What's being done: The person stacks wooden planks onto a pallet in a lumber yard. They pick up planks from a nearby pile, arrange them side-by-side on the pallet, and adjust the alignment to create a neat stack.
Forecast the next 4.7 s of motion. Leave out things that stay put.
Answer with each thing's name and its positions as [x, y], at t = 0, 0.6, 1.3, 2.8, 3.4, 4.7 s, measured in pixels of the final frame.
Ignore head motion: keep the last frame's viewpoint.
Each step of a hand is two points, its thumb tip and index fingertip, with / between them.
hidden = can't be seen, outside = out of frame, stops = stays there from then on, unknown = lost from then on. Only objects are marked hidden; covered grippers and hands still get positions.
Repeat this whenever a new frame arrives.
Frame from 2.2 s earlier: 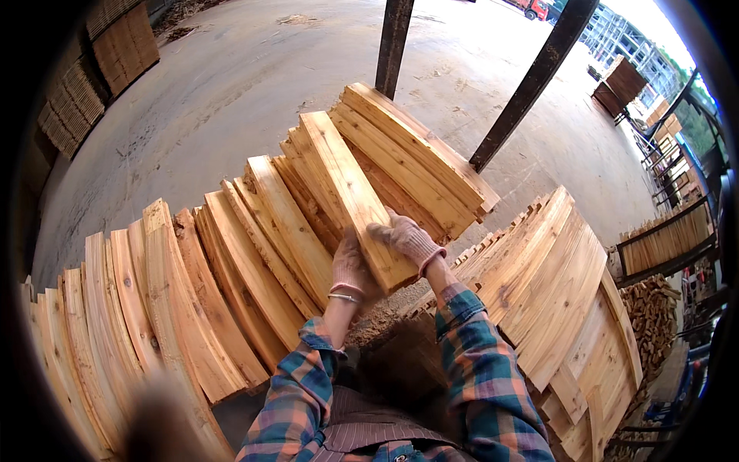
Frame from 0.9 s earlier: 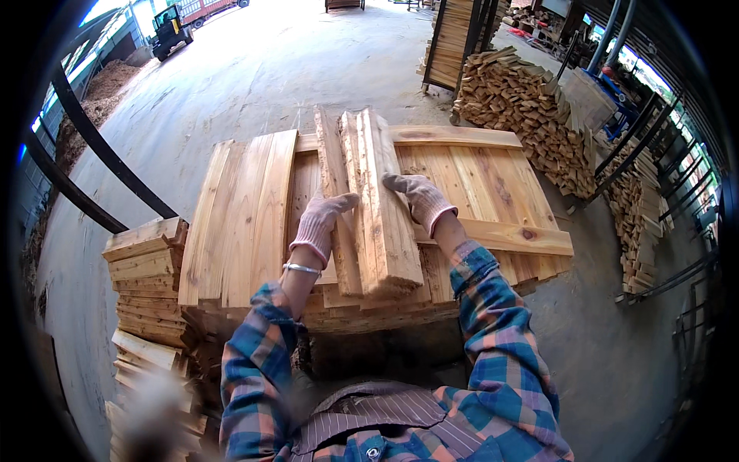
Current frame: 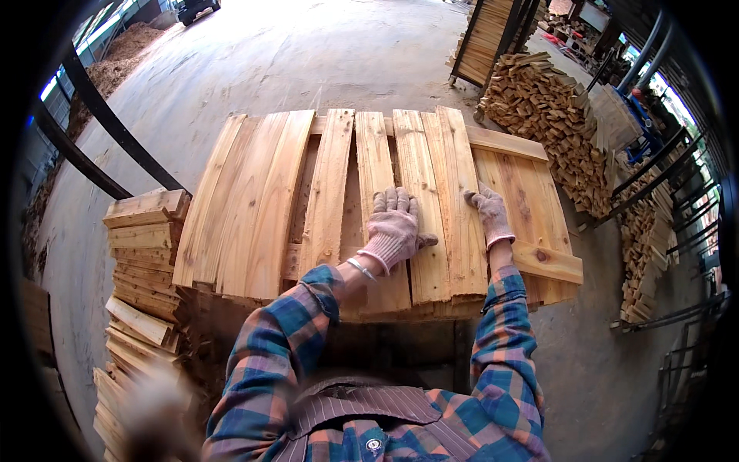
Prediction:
bundle of wooden planks: [395, 202] [390, 209] [389, 206] [368, 207] [338, 195] [338, 195]
pale wooden plank: hidden hidden [474, 186] [429, 194] [373, 167] [211, 197]
left hand: [432, 238]/[409, 198] [291, 205]/[264, 184] unknown
right hand: [471, 196]/[464, 186] [459, 192]/[455, 189] [422, 184]/[445, 157] [419, 196]/[454, 168] [370, 142]/[371, 141] [347, 207]/[352, 177]

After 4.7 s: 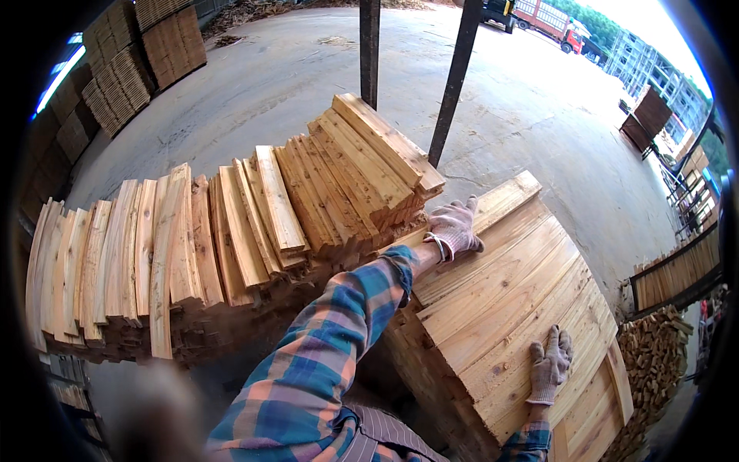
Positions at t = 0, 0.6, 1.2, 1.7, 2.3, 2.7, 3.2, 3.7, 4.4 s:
long wooden plank: [381, 141] [381, 141] [396, 159] [517, 312] [521, 298] [561, 266] [564, 254] [565, 248] [569, 249]
knotty pinkish plank: [393, 136] [393, 136] [401, 153] [531, 300] [531, 290] [570, 258] [571, 248] [572, 242] [578, 247]
left hand: [484, 247]/[467, 199] [296, 202]/[284, 190] [334, 205]/[356, 207] [515, 320]/[514, 307] [454, 246]/[444, 209] [455, 250]/[439, 210] [451, 253]/[440, 213] [450, 252]/[438, 210] [445, 245]/[439, 210]
right hand: [536, 346]/[558, 331] [436, 205]/[447, 168] [426, 209]/[441, 187] [531, 436]/[566, 388] [521, 333]/[552, 288] [565, 290]/[582, 248] [571, 274]/[580, 237] [571, 266]/[578, 228] [576, 256]/[579, 225]

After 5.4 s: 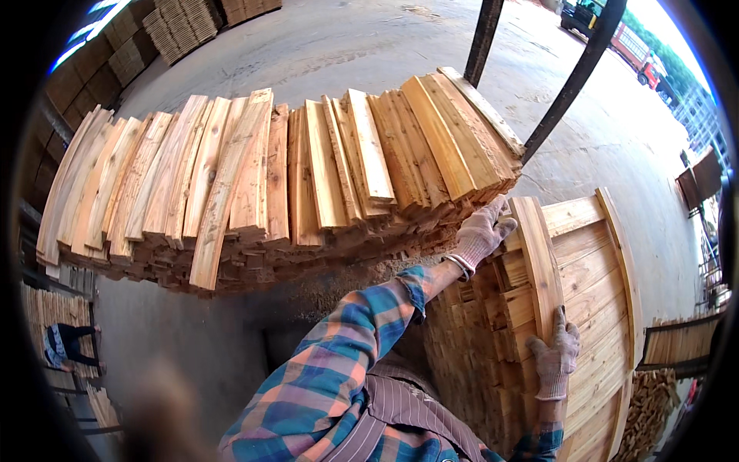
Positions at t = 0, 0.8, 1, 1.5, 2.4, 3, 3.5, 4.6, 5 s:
knotty pinkish plank: [545, 295] [545, 341] stops
bundle of wooden planks: [349, 156] [349, 159] [345, 158] [349, 159] [349, 213] [352, 236] [473, 269] outside outside
left hand: [517, 224]/[499, 198] [335, 243]/[342, 249] [327, 241]/[338, 245] [341, 246]/[338, 224] [274, 286]/[282, 286] [314, 257]/[328, 259] [421, 297]/[424, 275] outside/[606, 430] [587, 429]/[608, 400]
right hand: [532, 343]/[562, 310] [375, 212]/[394, 182] [370, 209]/[391, 180] [379, 191]/[397, 179] [400, 260]/[397, 259] [374, 263]/[364, 262] [466, 359]/[499, 295] outside outside

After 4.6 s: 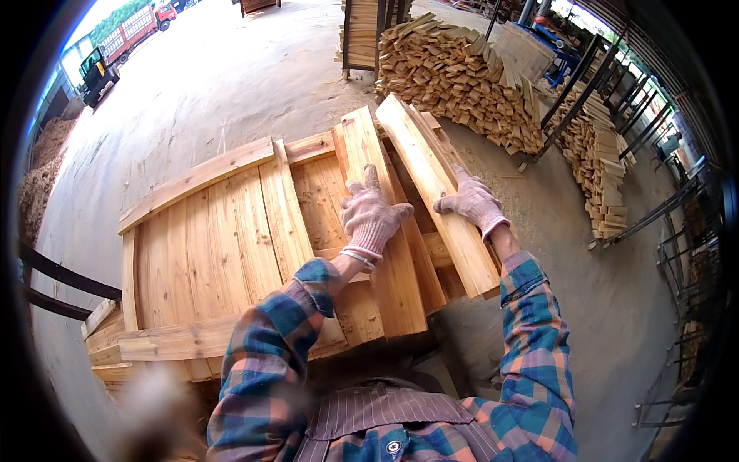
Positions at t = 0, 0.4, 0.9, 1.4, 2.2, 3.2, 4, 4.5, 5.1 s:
bundle of wooden planks: [410, 208] [397, 214] [393, 213] [393, 213] [400, 208] [384, 220] [396, 220] [385, 226] [395, 223]
yellowish wooden plank: hidden hidden hidden hidden hidden hidden [474, 177] [439, 220] [495, 309]
left hand: [406, 211]/[360, 170] [352, 205]/[317, 180] [384, 215]/[353, 181] [357, 197]/[327, 178] [362, 242]/[327, 219] [290, 235]/[258, 219] [396, 203]/[383, 178] [368, 192]/[363, 177] [223, 301]/[216, 281]
right hand: [443, 207]/[464, 165] [473, 190]/[465, 188] [460, 191]/[451, 184] [476, 184]/[466, 178] [471, 178]/[464, 186] [418, 201]/[431, 154] [459, 185]/[468, 162] [405, 200]/[423, 169] [505, 304]/[505, 288]

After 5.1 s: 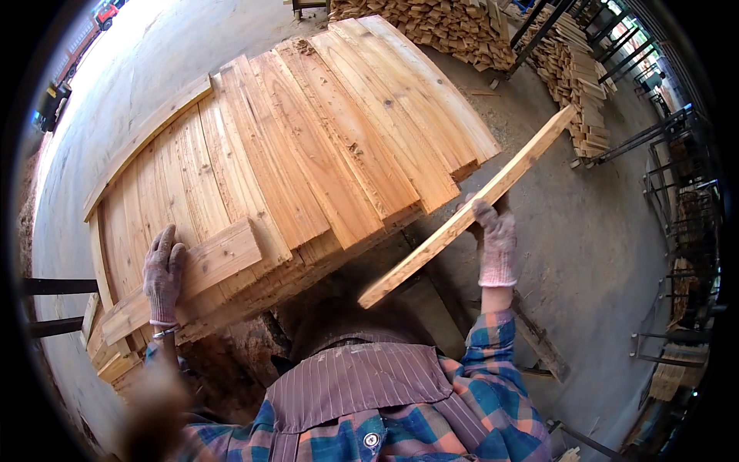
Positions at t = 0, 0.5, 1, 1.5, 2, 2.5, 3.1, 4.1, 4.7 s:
bundle of wooden planks: [352, 133] [352, 133] [352, 133] [345, 136] [317, 122] stops
yellowish wooden plank: [471, 210] [414, 217] [405, 233] [410, 242] [524, 157] [309, 61] [301, 46] [264, 58] [264, 58]
left hand: [177, 247]/[169, 229] [180, 243]/[171, 226] [213, 109]/[203, 90] [265, 58]/[253, 57] [194, 103]/[171, 86] [187, 132]/[165, 109] [183, 138]/[162, 112] [223, 435]/[213, 427] outside
right hand: [480, 201]/[479, 187] [430, 206]/[435, 191] [438, 232]/[424, 222] [434, 247]/[425, 239] [517, 170]/[526, 149] [351, 70]/[315, 57] [321, 51]/[291, 45] [193, 151]/[178, 136] outside

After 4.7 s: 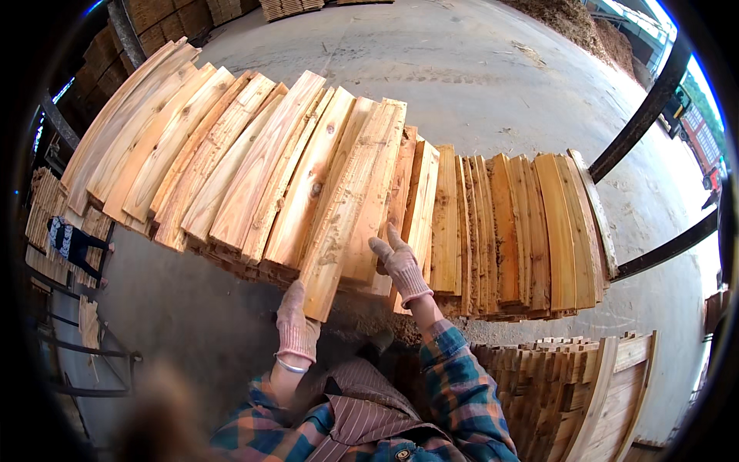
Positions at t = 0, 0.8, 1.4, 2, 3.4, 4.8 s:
rough wooden plank: [352, 206] [459, 287] [626, 410] [629, 402] stops
bundle of wooden planks: [364, 225] [364, 225] [364, 225] [364, 225] [404, 297] [601, 449]
smooth wooden plank: hidden hidden hidden hidden [423, 311] [586, 457]
left hand: [298, 287]/[304, 282] [431, 368]/[433, 346] [490, 434]/[500, 413] [299, 275]/[291, 268] [340, 317]/[350, 315] [605, 414]/[601, 419]
right hand: [374, 242]/[392, 228] [407, 283]/[432, 247] [627, 405]/[622, 404] [425, 308]/[448, 276] [408, 330]/[394, 320] [611, 452]/outside

